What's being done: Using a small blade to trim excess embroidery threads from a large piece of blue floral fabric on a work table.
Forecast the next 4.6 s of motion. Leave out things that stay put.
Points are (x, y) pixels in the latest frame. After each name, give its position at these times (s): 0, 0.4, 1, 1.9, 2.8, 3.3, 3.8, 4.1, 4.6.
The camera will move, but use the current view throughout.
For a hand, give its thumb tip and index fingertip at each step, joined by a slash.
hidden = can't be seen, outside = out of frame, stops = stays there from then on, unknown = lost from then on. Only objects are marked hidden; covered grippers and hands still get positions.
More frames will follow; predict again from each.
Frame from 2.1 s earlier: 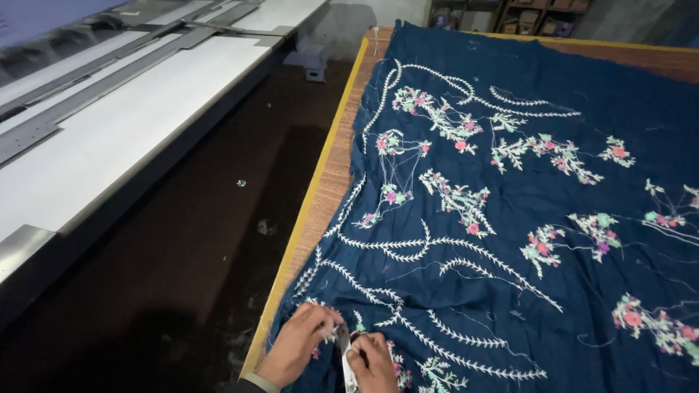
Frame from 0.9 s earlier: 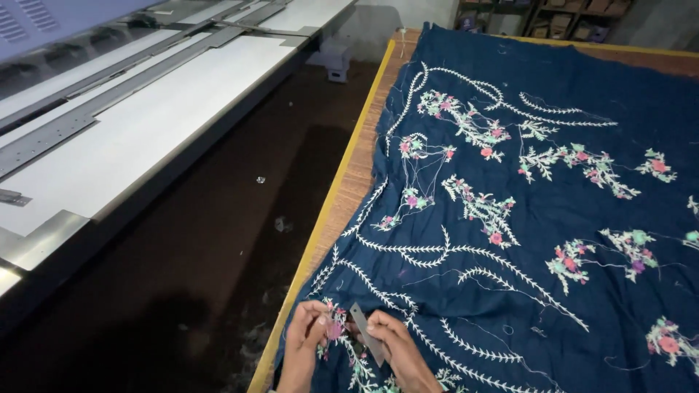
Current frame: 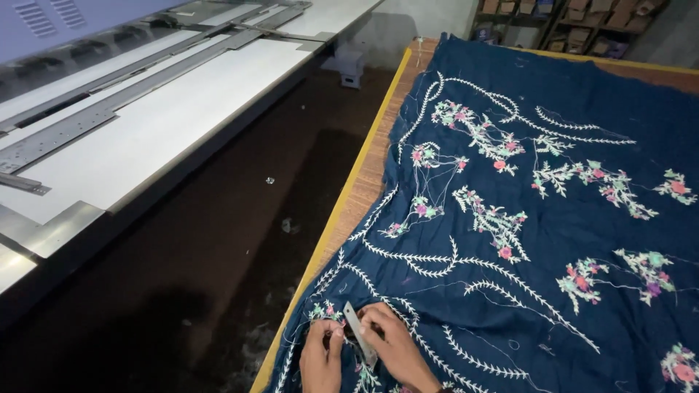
small metal thread-cutting blade: (359, 335) (354, 332) (352, 331) (356, 369) (351, 343) (348, 342) (353, 348) (359, 348) (347, 332)
left hand: (338, 324)/(340, 333) (344, 327)/(344, 336) (341, 326)/(341, 340) (331, 319)/(333, 331) (321, 341)/(325, 333) (332, 323)/(336, 332) (262, 304)/(260, 300) (301, 315)/(303, 313) (314, 316)/(313, 318)
right hand: (361, 322)/(366, 334) (356, 322)/(358, 331) (357, 330)/(362, 337) (361, 366)/(367, 373) (351, 330)/(361, 344) (349, 331)/(356, 345) (353, 341)/(363, 347) (362, 337)/(371, 346) (348, 324)/(357, 334)

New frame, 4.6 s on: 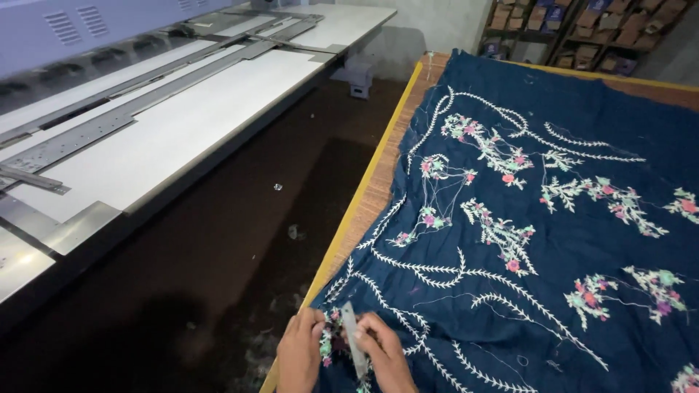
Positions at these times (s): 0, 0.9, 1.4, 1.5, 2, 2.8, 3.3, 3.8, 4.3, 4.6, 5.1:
small metal thread-cutting blade: (354, 340) (337, 292) (340, 323) (347, 328) (350, 336) (342, 337) (318, 345) (319, 352) (499, 362) (506, 355) (505, 336)
blue floral embroidered fabric: (543, 254) (535, 252) (535, 250) (536, 253) (535, 251) (537, 249) (532, 251) (536, 251) (541, 253) (546, 255) (553, 280)
left hand: (321, 323)/(320, 324) (325, 323)/(328, 324) (327, 315)/(328, 328) (323, 320)/(325, 331) (323, 320)/(324, 330) (320, 314)/(314, 330) (300, 317)/(303, 328) (269, 309)/(272, 312) (289, 319)/(295, 327) (156, 318)/(150, 298) outside/(452, 375)
right hand: (355, 331)/(363, 342) (340, 285)/(351, 289) (342, 317)/(350, 326) (348, 317)/(358, 329) (349, 325)/(354, 336) (339, 324)/(349, 337) (318, 334)/(331, 345) (322, 348)/(331, 349) (502, 357)/(494, 366) (511, 346)/(499, 353) (509, 331)/(511, 348)

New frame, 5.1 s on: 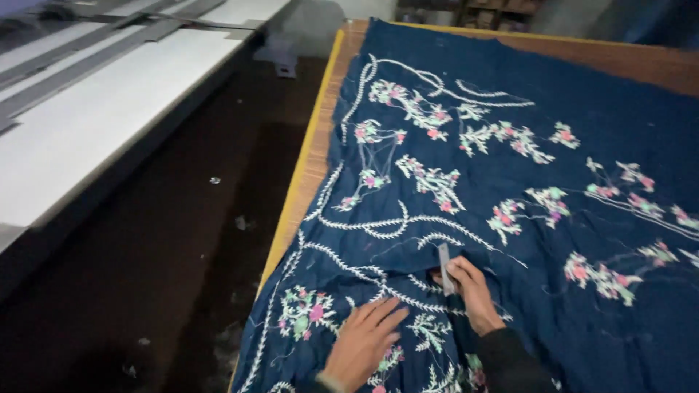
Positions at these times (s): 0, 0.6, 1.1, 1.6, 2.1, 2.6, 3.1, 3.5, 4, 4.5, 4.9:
small metal thread-cutting blade: (446, 269) outside (686, 316) (673, 249) outside (560, 286) (531, 312) (517, 312) (501, 311) (494, 309) (503, 306)
blue floral embroidered fabric: (475, 213) (504, 239) (557, 250) (556, 243) (523, 246) (551, 240) (549, 232) stops
left hand: (398, 336)/(408, 310) (416, 315)/(420, 281) (413, 282)/(407, 254) (407, 276)/(393, 250) (414, 295)/(405, 266) (503, 300)/(503, 296) (507, 302)/(504, 295) (508, 295)/(504, 303) (504, 298)/(504, 302) (502, 293)/(505, 297) (507, 289)/(500, 295)
right hand: (448, 264)/(451, 277) outside (690, 318)/(690, 327) (678, 247)/(677, 254) outside (560, 281)/(569, 295) (531, 303)/(540, 316) (518, 304)/(526, 316) (506, 304)/(505, 312) (498, 303)/(498, 309) (510, 301)/(515, 309)

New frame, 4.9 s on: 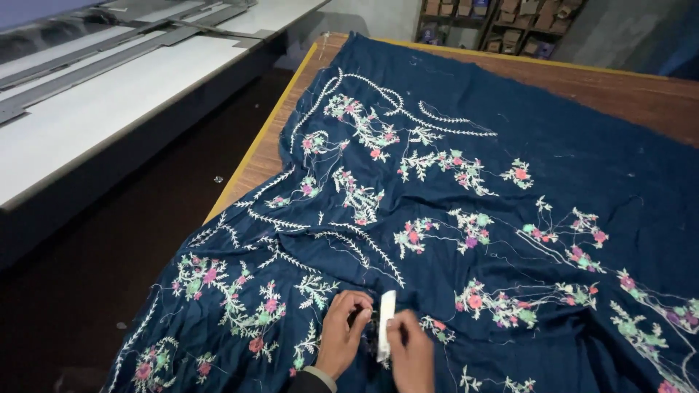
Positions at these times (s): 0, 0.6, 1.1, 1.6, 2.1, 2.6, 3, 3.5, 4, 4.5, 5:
small metal thread-cutting blade: (386, 325) (379, 328) (363, 335) (365, 328) (437, 329) (342, 321) (341, 331) (398, 320) (446, 332) (459, 303) (464, 304)
left hand: (368, 303)/(370, 309) (355, 296)/(359, 303) (349, 295)/(353, 299) (341, 291)/(343, 295) (358, 295)/(361, 304) (321, 286)/(325, 289) (333, 289)/(336, 296) (350, 326)/(351, 327) (381, 330)/(375, 338) (408, 313)/(407, 320) (414, 310)/(413, 315)
right hand: (394, 322)/(396, 331) (383, 319)/(392, 335) (364, 328)/(373, 338) (366, 317)/(378, 330) (445, 333)/(442, 337) (350, 320)/(353, 329) (347, 323)/(349, 335) (400, 312)/(399, 327) (450, 326)/(445, 336) (463, 297)/(466, 309) (466, 292)/(470, 308)

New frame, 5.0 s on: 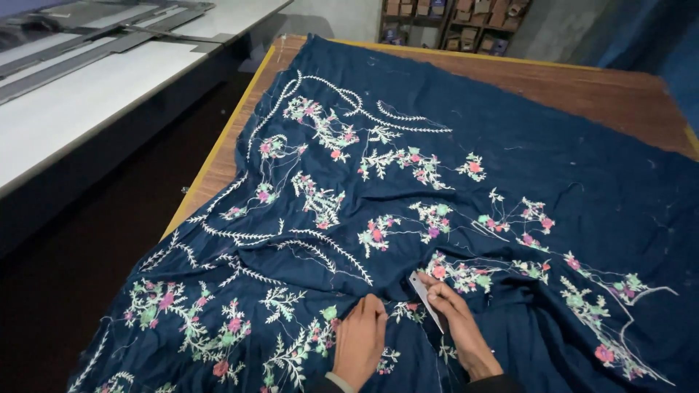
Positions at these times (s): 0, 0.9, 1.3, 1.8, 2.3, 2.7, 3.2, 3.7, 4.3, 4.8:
small metal thread-cutting blade: (427, 302) (417, 304) (418, 303) (414, 304) (407, 317) (404, 321) (402, 322) (430, 300) (406, 335) (407, 335)
left hand: (381, 313)/(379, 318) (384, 320)/(385, 319) (375, 305)/(376, 309) (380, 304)/(378, 313) (382, 298)/(383, 309) (379, 300)/(380, 310) (371, 290)/(369, 302) (368, 337)/(372, 342) (369, 331)/(380, 326) (357, 347)/(360, 344)
right hand: (428, 290)/(432, 306) (420, 296)/(415, 303) (420, 293)/(415, 300) (416, 297)/(415, 305) (410, 307)/(406, 314) (404, 310)/(410, 321) (401, 313)/(406, 321) (434, 294)/(435, 305) (409, 327)/(417, 342) (410, 325)/(417, 341)

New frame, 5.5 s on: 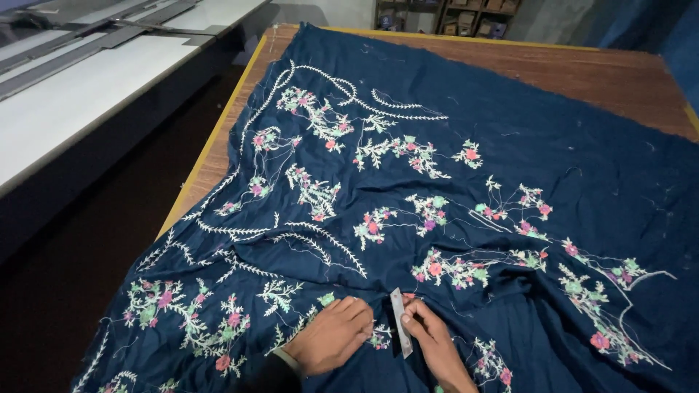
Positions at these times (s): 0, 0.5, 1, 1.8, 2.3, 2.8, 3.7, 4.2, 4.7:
small metal thread-cutting blade: (401, 322) (404, 328) (386, 356) (370, 357) (353, 333) (348, 340) (365, 325) (537, 330) (522, 259)
blue floral embroidered fabric: (394, 249) (394, 249) (394, 249) (394, 249) (394, 249) (394, 249) (394, 249) (400, 258) (393, 231)
left hand: (368, 332)/(368, 333) (368, 327)/(365, 332) (366, 319)/(365, 326) (353, 308)/(357, 309) (340, 301)/(340, 299) (338, 293)/(340, 292) (326, 290)/(331, 289) (312, 298)/(316, 295) (325, 242)/(327, 243)
right hand: (404, 312)/(411, 327) (410, 321)/(414, 335) (391, 345)/(398, 360) (373, 349)/(380, 357) (359, 321)/(368, 334) (350, 326)/(357, 337) (370, 323)/(366, 330) (544, 328)/(533, 332) (527, 256)/(524, 264)

